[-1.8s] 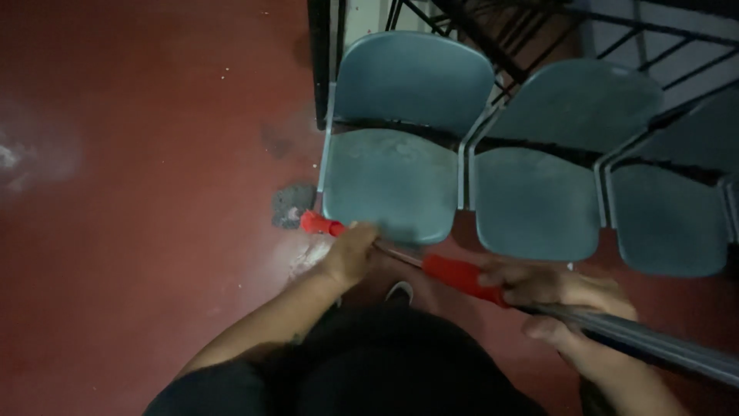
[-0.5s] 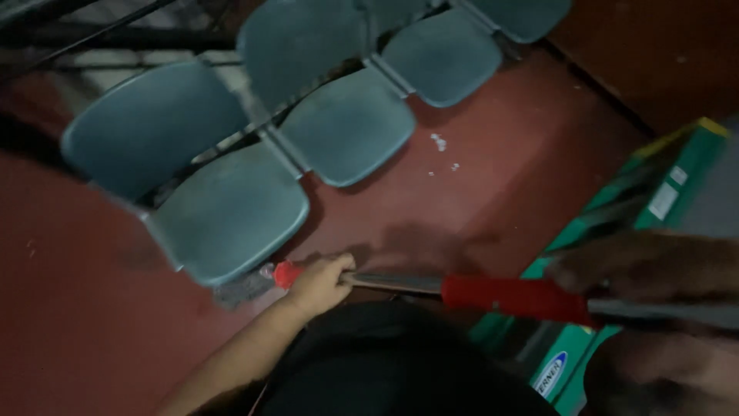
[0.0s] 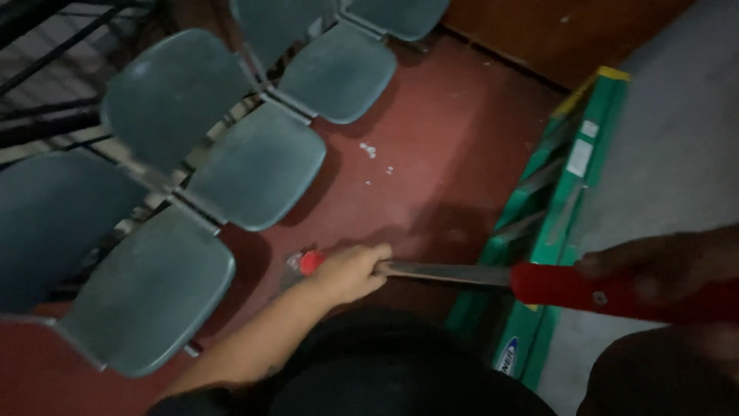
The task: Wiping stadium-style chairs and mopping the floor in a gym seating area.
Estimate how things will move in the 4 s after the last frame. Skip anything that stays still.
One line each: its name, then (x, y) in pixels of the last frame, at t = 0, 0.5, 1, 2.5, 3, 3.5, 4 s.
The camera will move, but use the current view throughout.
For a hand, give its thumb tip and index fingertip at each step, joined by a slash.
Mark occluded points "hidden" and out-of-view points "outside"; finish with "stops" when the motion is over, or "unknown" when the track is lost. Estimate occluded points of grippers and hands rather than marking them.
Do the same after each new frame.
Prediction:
mop with red grips and gray head: (445, 273) (503, 177) (477, 120) (502, 40) outside outside outside
left hand: (383, 275)/(382, 263) (459, 157)/(460, 157) (471, 132)/(469, 127) (483, 75)/(484, 69) (518, 33)/(517, 38) (513, 24)/(518, 16) (509, 7)/outside
right hand: (618, 304)/(611, 265) (610, 249)/(631, 224) (498, 148)/(513, 136) (531, 34)/(543, 28) (524, 20)/(539, 20) outside outside

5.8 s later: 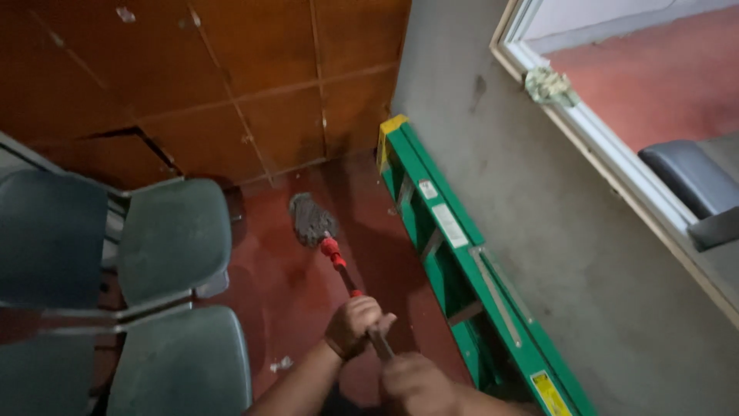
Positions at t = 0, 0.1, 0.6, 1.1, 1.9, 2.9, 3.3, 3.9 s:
mop with red grips and gray head: (350, 284) (343, 271) (358, 254) (366, 280) (403, 261) (372, 188) (392, 197) (388, 169)
left hand: (392, 316)/(371, 322) (378, 299)/(361, 305) (370, 288)/(381, 287) (423, 338)/(408, 342) (436, 304)/(434, 305) (398, 230)/(393, 233) (430, 246)/(419, 246) (408, 212)/(409, 210)
right hand: (378, 412)/(397, 409) (362, 388)/(381, 386) (370, 351)/(371, 344) (413, 368)/(407, 374) (452, 369)/(472, 358) (386, 247)/(400, 243) (416, 273)/(432, 269) (398, 223)/(411, 224)

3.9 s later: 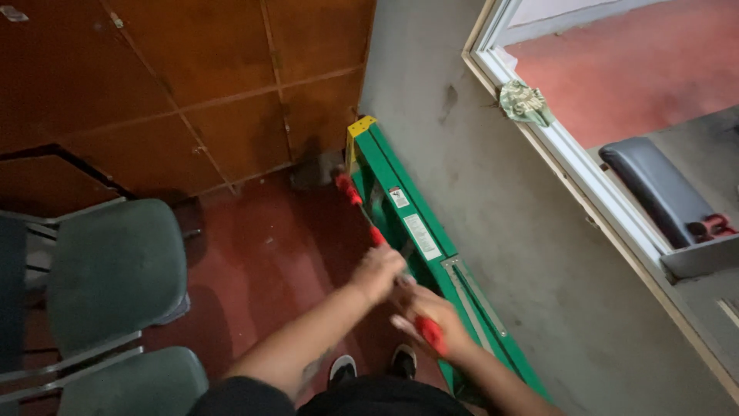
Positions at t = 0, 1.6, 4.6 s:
mop with red grips and gray head: (376, 235) outside outside
left hand: (401, 274)/(400, 270) outside outside
right hand: (396, 325)/(412, 325) outside outside

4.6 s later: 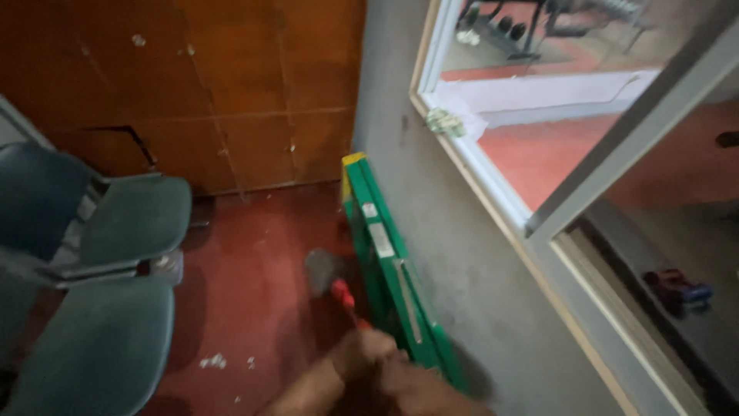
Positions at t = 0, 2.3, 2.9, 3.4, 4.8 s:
mop with red grips and gray head: (353, 314) (301, 307) (299, 302) (288, 302) (248, 327)
left hand: (398, 355)/(384, 354) (337, 336)/(321, 340) (356, 338)/(343, 338) (353, 343)/(359, 339) (315, 354)/(312, 355)
right hand: outside outside (383, 401)/(375, 395) (337, 398)/(341, 389) outside

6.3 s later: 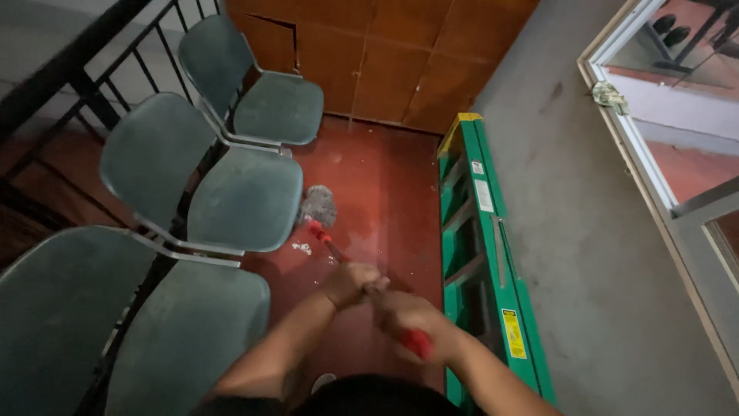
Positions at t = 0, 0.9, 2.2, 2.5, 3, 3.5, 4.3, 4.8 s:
mop with red grips and gray head: (341, 259) (395, 353) (356, 353) (312, 327) (392, 390) (343, 332) (445, 389) (404, 330)
left hand: (385, 284)/(369, 287) outside/(469, 384) (410, 404)/(416, 399) (343, 348)/(341, 347) outside (367, 361)/(365, 354) outside (420, 354)/(425, 338)

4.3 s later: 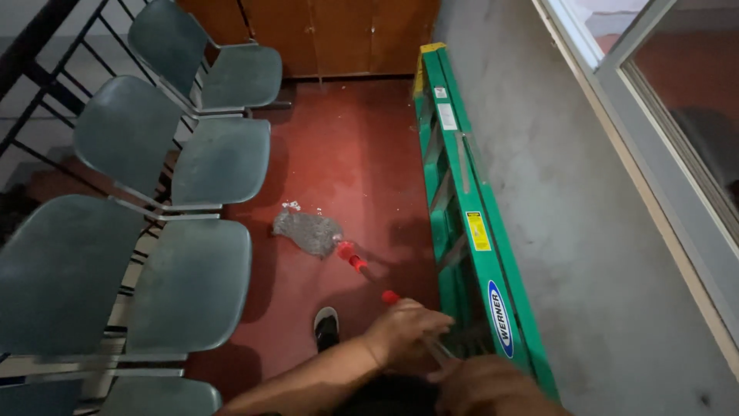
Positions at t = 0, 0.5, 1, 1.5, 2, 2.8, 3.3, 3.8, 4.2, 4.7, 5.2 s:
mop with red grips and gray head: (385, 292) (358, 255) (386, 281) (386, 233) (404, 261) (438, 265) (439, 195) (452, 227) (451, 168) (455, 257) (451, 249)
left hand: (438, 336)/(447, 323) (388, 283)/(392, 268) (425, 331)/(433, 326) (414, 275)/(412, 260) (446, 311)/(423, 308) (484, 319)/(465, 315) (449, 230)/(449, 225) (483, 282)/(464, 276) (445, 225)/(459, 206) (496, 331)/(494, 321) (479, 307)/(461, 300)
right hand: (475, 405)/(479, 402) (388, 362)/(396, 352) outside (395, 325)/(402, 324) (439, 383)/(452, 380) (483, 387)/(496, 379) (435, 263)/(442, 265) (467, 333)/(474, 326) (445, 230)/(457, 230) unknown

